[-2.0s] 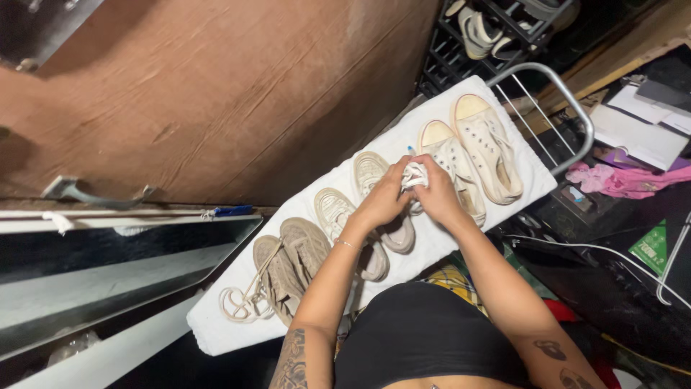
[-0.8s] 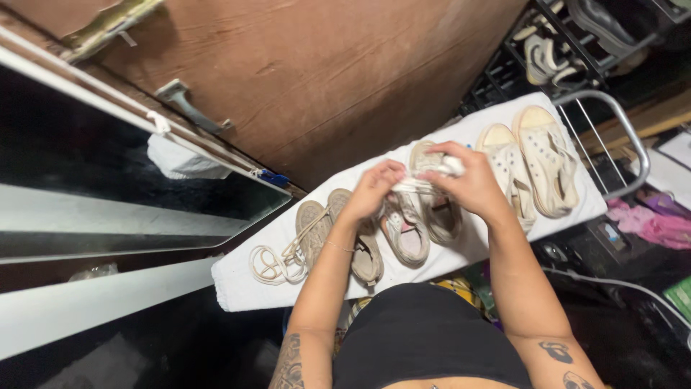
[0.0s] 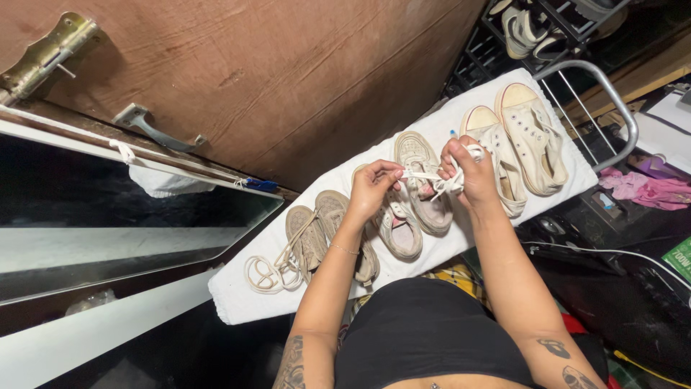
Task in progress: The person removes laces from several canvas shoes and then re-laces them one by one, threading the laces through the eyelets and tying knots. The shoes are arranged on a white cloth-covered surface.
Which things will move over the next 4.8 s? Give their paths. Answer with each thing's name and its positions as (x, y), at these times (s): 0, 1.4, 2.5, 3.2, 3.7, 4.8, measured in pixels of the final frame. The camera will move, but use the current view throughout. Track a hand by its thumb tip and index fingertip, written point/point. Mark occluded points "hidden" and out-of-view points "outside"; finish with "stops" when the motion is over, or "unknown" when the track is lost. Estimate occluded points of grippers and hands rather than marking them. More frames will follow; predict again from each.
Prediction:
white shoelace: (434, 178) (421, 174) (420, 173) (441, 191) (421, 174) (364, 165)
second white shoelace: (456, 175) (431, 177) (435, 214) (453, 208) (459, 189) (457, 177)
left hand: (399, 172)/(402, 169) (410, 170)/(413, 164) (410, 192)/(419, 176) (427, 203)/(427, 182) (320, 175)/(304, 156) (237, 155)/(245, 154)
right hand: (454, 143)/(460, 156) (444, 207)/(436, 158) (426, 171)/(423, 159) (465, 196)/(462, 187) (483, 167)/(477, 168) (458, 145)/(456, 155)

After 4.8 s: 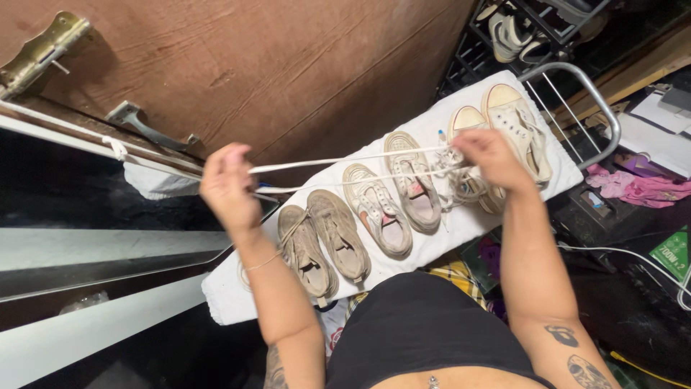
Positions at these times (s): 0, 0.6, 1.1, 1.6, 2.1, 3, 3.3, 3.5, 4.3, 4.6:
white shoelace: (362, 162) (418, 197) (406, 194) (415, 136) (450, 127) (432, 158) (435, 166) (439, 172) (428, 145) (422, 140)
left hand: (235, 152)/(242, 151) (293, 189)/(294, 190) (350, 173)/(353, 170) (351, 162)/(358, 163) (308, 166)/(313, 170) (408, 152)/(416, 146) (419, 150)/(415, 146) (425, 169)/(409, 159) (394, 167)/(392, 161) (391, 164)/(387, 157)
right hand: (454, 143)/(452, 153) (600, 96)/(586, 119) (475, 141)/(486, 121) (480, 125)/(472, 132) (610, 93)/(592, 107) (441, 144)/(439, 144) (435, 157)/(430, 153) (432, 159)/(430, 158) (407, 159)/(411, 159) (400, 158)/(404, 157)

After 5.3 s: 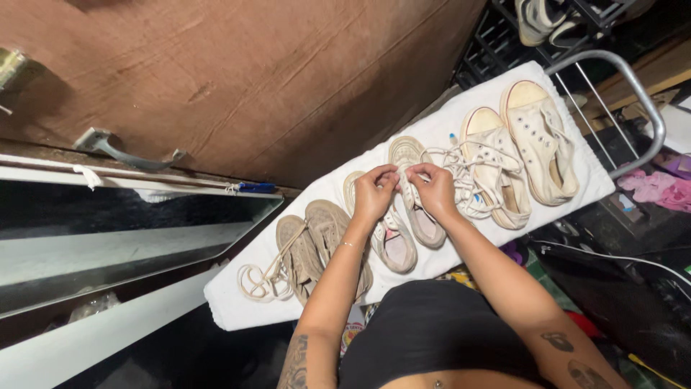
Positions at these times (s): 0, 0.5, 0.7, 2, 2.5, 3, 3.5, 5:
white shoelace: (430, 157) (413, 176) (396, 170) (397, 171) (406, 174) (427, 176) (389, 168) (415, 170)
left hand: (397, 174)/(397, 167) (379, 163)/(382, 163) (336, 155)/(339, 153) (398, 177)/(391, 166) (346, 164)/(344, 171) (426, 186)/(422, 180) (317, 181)/(301, 158) (412, 176)/(409, 173)
right hand: (408, 173)/(411, 171) (415, 184)/(413, 174) (423, 177)/(419, 169) (418, 172)/(414, 163) (438, 177)/(436, 170) (449, 179)/(445, 170) (454, 156)/(454, 148) (425, 169)/(425, 163)

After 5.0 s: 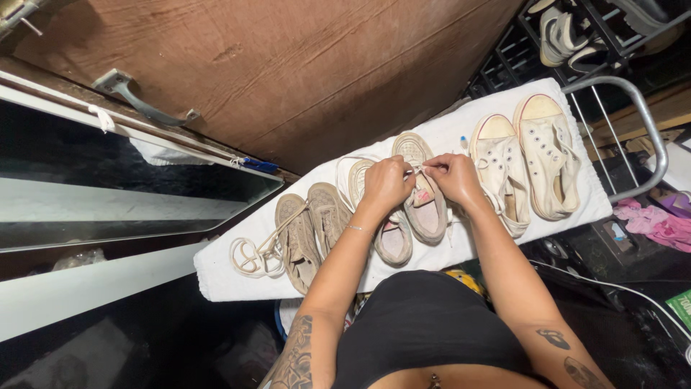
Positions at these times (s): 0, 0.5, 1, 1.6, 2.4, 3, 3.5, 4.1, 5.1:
white shoelace: (416, 170) (417, 167) (419, 168) (406, 162) (485, 159) (406, 163) (435, 151) (588, 174) (470, 142)
left hand: (413, 175)/(409, 172) (416, 172)/(414, 169) (421, 171)/(416, 164) (400, 157)/(406, 153) (396, 159)/(401, 156) (398, 159)/(402, 155) (398, 132)/(404, 132) outside (453, 96)/(448, 98)
right hand: (426, 170)/(427, 165) (425, 170)/(426, 163) (423, 164)/(422, 163) (422, 161)/(424, 160) outside (416, 170)/(423, 168) (484, 127)/(474, 118) outside (512, 104)/(484, 90)

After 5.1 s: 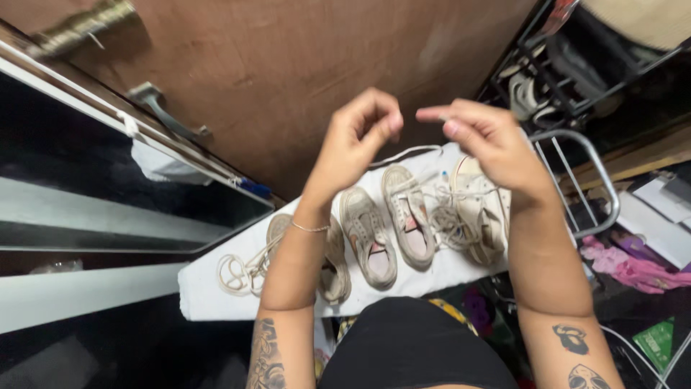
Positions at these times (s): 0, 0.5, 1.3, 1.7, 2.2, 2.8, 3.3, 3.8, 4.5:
white shoelace: (416, 157) (400, 196) (395, 205) (395, 204) (393, 201) (399, 193) (404, 189) (388, 206) (404, 203)
left hand: (397, 119)/(395, 121) (402, 207)/(390, 203) (392, 213)/(390, 205) (394, 210)/(392, 204) (384, 197)/(384, 193) (389, 211)/(390, 210) (342, 216)/(342, 215) (352, 230)/(353, 224) (401, 202)/(400, 200)
right hand: (446, 127)/(425, 116) (414, 195)/(411, 191) (403, 210)/(406, 207) (400, 207)/(404, 203) (401, 208)/(399, 197) (434, 161)/(431, 166) (566, 129)/(559, 138) (424, 235)/(418, 233) (413, 207)/(416, 198)

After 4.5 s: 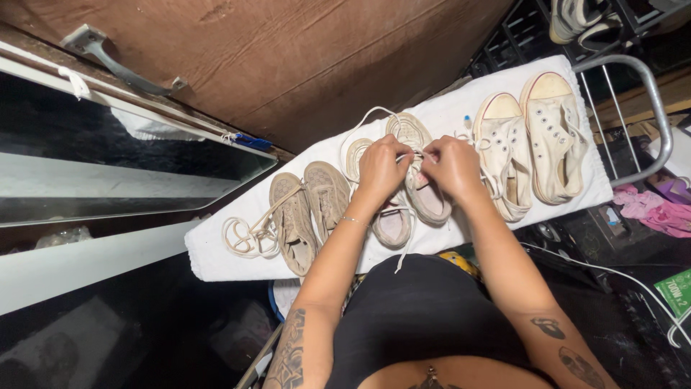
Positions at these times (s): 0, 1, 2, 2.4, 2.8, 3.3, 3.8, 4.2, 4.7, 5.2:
white shoelace: (415, 157) (423, 149) (411, 154) (431, 144) (414, 150) (413, 153) (410, 151) (412, 156) (405, 165) (401, 161)
left hand: (412, 157)/(410, 154) (424, 160)/(420, 133) (419, 170)/(386, 110) (413, 171)/(388, 114) (398, 162)/(395, 155) (397, 157)/(400, 160) (414, 172)/(395, 164) (411, 170)/(399, 160) (397, 169)/(395, 160) (397, 165)/(396, 162)
right hand: (424, 162)/(428, 151) (441, 136)/(442, 136) (422, 150)/(424, 140) (480, 120)/(485, 120) (435, 148)/(432, 138) (432, 147)/(433, 146) (436, 149)/(429, 130) (425, 154)/(423, 152) (412, 167)/(414, 167) (406, 165)/(408, 164)

